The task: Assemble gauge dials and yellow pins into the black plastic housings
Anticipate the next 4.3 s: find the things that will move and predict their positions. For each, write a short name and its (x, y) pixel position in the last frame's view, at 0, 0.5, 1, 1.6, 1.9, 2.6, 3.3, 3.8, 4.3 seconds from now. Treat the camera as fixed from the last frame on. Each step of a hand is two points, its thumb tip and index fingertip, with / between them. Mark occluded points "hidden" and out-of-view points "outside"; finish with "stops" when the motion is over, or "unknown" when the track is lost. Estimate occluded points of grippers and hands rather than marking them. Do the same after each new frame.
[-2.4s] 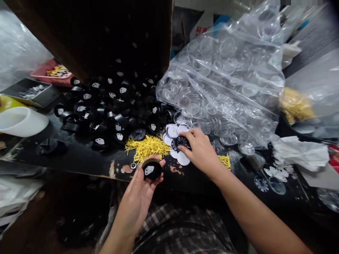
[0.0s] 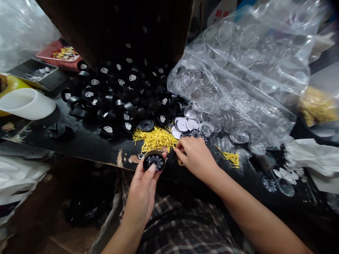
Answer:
black plastic housing: (154, 162) (161, 160) (155, 156) (171, 157) (170, 161) (175, 158) (183, 156) (185, 166) (103, 189)
round gauge dial: (155, 163) (160, 161) (153, 157) (170, 159) (169, 160) (168, 160) (177, 158) hidden hidden
yellow pin: (174, 148) (175, 151) (171, 161) (172, 163) hidden hidden (176, 157) hidden hidden
clear plastic cover: hidden hidden hidden hidden (207, 128) (207, 128) (208, 130) (183, 165) (104, 187)
left hand: (154, 162)/(156, 152) (160, 161)/(161, 150) (156, 157)/(157, 146) (172, 163)/(170, 153) (172, 166)/(171, 156) (165, 164)/(166, 155) (170, 157)/(174, 149) (184, 169)/(184, 154) (111, 188)/(107, 177)
right hand: (176, 149)/(178, 150) (176, 152)/(178, 154) (174, 161)/(177, 164) (176, 162)/(179, 168) (177, 166)/(182, 174) (178, 160)/(177, 164) (207, 134)/(202, 127) (181, 151)/(182, 160) (173, 158)/(170, 159)

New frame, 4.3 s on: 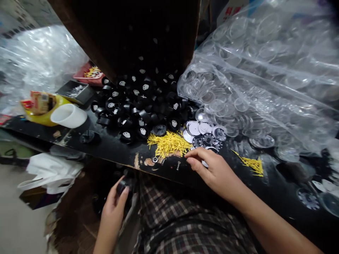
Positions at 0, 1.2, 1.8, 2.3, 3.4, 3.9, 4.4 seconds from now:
black plastic housing: (124, 188) (121, 203) stops
black plastic housing: (126, 135) (173, 167) (178, 164) (186, 161) (167, 166) (166, 158) (181, 161)
round gauge dial: hidden (215, 154) (197, 165) (194, 165) (169, 167) (168, 158) (183, 163)
yellow pin: hidden hidden hidden hidden (184, 153) (182, 163) (184, 167)
clear plastic cover: (125, 186) (120, 202) stops
left hand: (131, 187)/(127, 177) (164, 160)/(173, 157) (168, 160)/(179, 154) (178, 163)/(179, 153) (169, 165)/(168, 154) (170, 161)/(166, 148) (183, 166)/(181, 157)
right hand: (185, 163)/(183, 163) (215, 153)/(213, 147) (201, 169)/(197, 168) (199, 161)/(191, 157) (186, 154)/(188, 155) (187, 163)/(189, 166) (189, 166)/(192, 172)

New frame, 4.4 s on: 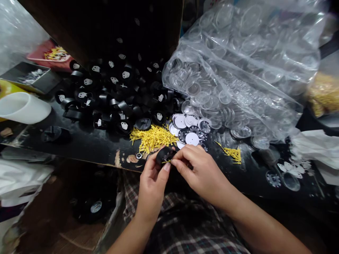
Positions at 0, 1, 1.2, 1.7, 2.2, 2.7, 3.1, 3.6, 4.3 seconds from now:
black plastic housing: (165, 156) (167, 155) (171, 155) (175, 152) (178, 163) (104, 192) hidden hidden hidden
black plastic housing: (124, 126) (124, 126) (124, 126) (124, 126) (124, 126) (124, 126) (124, 126) (138, 155) (160, 155)
round gauge dial: (167, 158) (167, 154) (173, 158) (175, 152) hidden hidden hidden hidden hidden
round gauge dial: hidden hidden hidden hidden hidden hidden (190, 141) (193, 139) (179, 155)
yellow pin: (168, 162) (176, 157) (177, 156) (175, 151) hidden hidden hidden hidden hidden
clear plastic cover: hidden (209, 123) (209, 123) (195, 136) (179, 162) (105, 191) hidden hidden hidden
left hand: (168, 161)/(166, 152) (165, 159)/(168, 152) (168, 160)/(167, 149) (166, 151)/(174, 146) (182, 166)/(181, 150) (113, 191)/(108, 178) (121, 135)/(112, 126) (140, 156)/(137, 142) (148, 151)/(159, 141)
right hand: (174, 160)/(176, 166) (175, 155)/(174, 158) (185, 149)/(185, 152) (200, 133)/(196, 128) (179, 144)/(183, 157) (170, 153)/(167, 155) (162, 169)/(161, 173) (193, 144)/(193, 133) (182, 156)/(180, 146)

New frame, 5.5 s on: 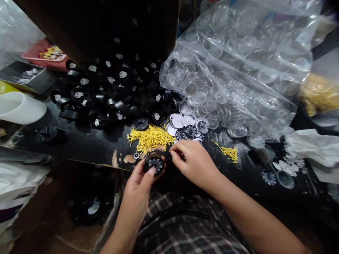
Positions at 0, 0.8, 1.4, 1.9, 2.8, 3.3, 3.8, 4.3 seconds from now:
black plastic housing: (154, 164) (147, 154) (161, 157) (164, 157) (170, 155) (169, 154) (178, 167) hidden
round gauge dial: (155, 166) (146, 155) (162, 160) (165, 158) (173, 154) (170, 153) hidden hidden
yellow pin: hidden (160, 159) (165, 162) (164, 161) (170, 155) hidden hidden hidden
clear plastic cover: hidden hidden hidden hidden (200, 112) (170, 152) (178, 166) hidden
left hand: (155, 166)/(155, 156) (149, 157)/(148, 144) (166, 162)/(165, 152) (166, 162)/(165, 150) (162, 155)/(165, 148) (163, 150)/(172, 148) (184, 172)/(183, 153) (94, 196)/(87, 184)
right hand: (171, 154)/(171, 156) (166, 160)/(168, 163) (170, 162)/(174, 168) (170, 163)/(172, 167) (203, 118)/(199, 107) (174, 164)/(167, 152) (181, 149)/(183, 163) (166, 145)/(166, 146)

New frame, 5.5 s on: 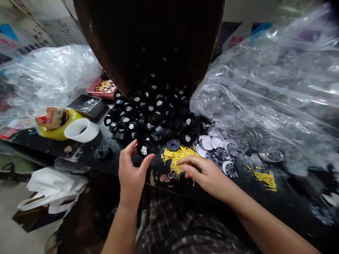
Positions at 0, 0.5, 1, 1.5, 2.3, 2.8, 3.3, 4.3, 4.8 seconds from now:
black plastic housing: (144, 150) (198, 178) (199, 175) (197, 178) (205, 180) (182, 179) (189, 173) (198, 176) (197, 172)
round gauge dial: hidden hidden (231, 158) (210, 170) (208, 181) (184, 180) (189, 174) (195, 174) (198, 173)
left hand: (152, 155)/(137, 140) (197, 178)/(195, 167) (189, 169)/(199, 166) (185, 175)/(191, 166) (208, 186)/(204, 172) (185, 180)/(183, 171) (188, 174)/(186, 165) (201, 180)/(200, 171) (198, 175)/(193, 168)
right hand: (182, 167)/(177, 166) (220, 177)/(217, 168) (238, 156)/(230, 153) (216, 172)/(217, 171) (211, 181)/(209, 174) (198, 160)/(198, 160) (200, 170)/(202, 171) (207, 179)/(215, 187) (206, 174)/(205, 177)

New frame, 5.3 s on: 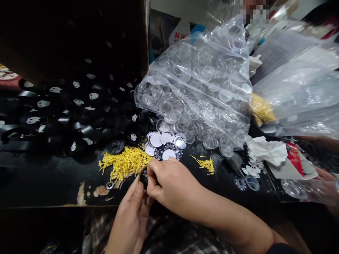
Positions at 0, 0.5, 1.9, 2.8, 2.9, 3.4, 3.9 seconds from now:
black plastic housing: (144, 176) (142, 183) (147, 182) (149, 183) (148, 184) (146, 189) hidden
round gauge dial: (141, 181) (143, 183) (148, 184) (150, 182) (149, 184) hidden hidden
clear plastic cover: hidden (171, 136) (146, 175) (150, 180) (149, 182) (147, 187) hidden
left hand: (144, 179)/(147, 170) (142, 179)/(145, 171) (142, 180)/(150, 173) (149, 182)/(150, 168) (149, 183)/(149, 167) (155, 193)/(154, 175) (61, 189)/(50, 176)
right hand: (152, 178)/(152, 179) (170, 136)/(171, 133) (150, 179)/(144, 168) (150, 195)/(141, 169) (148, 196)/(139, 172) (144, 167)/(149, 182) (126, 203)/(128, 209)

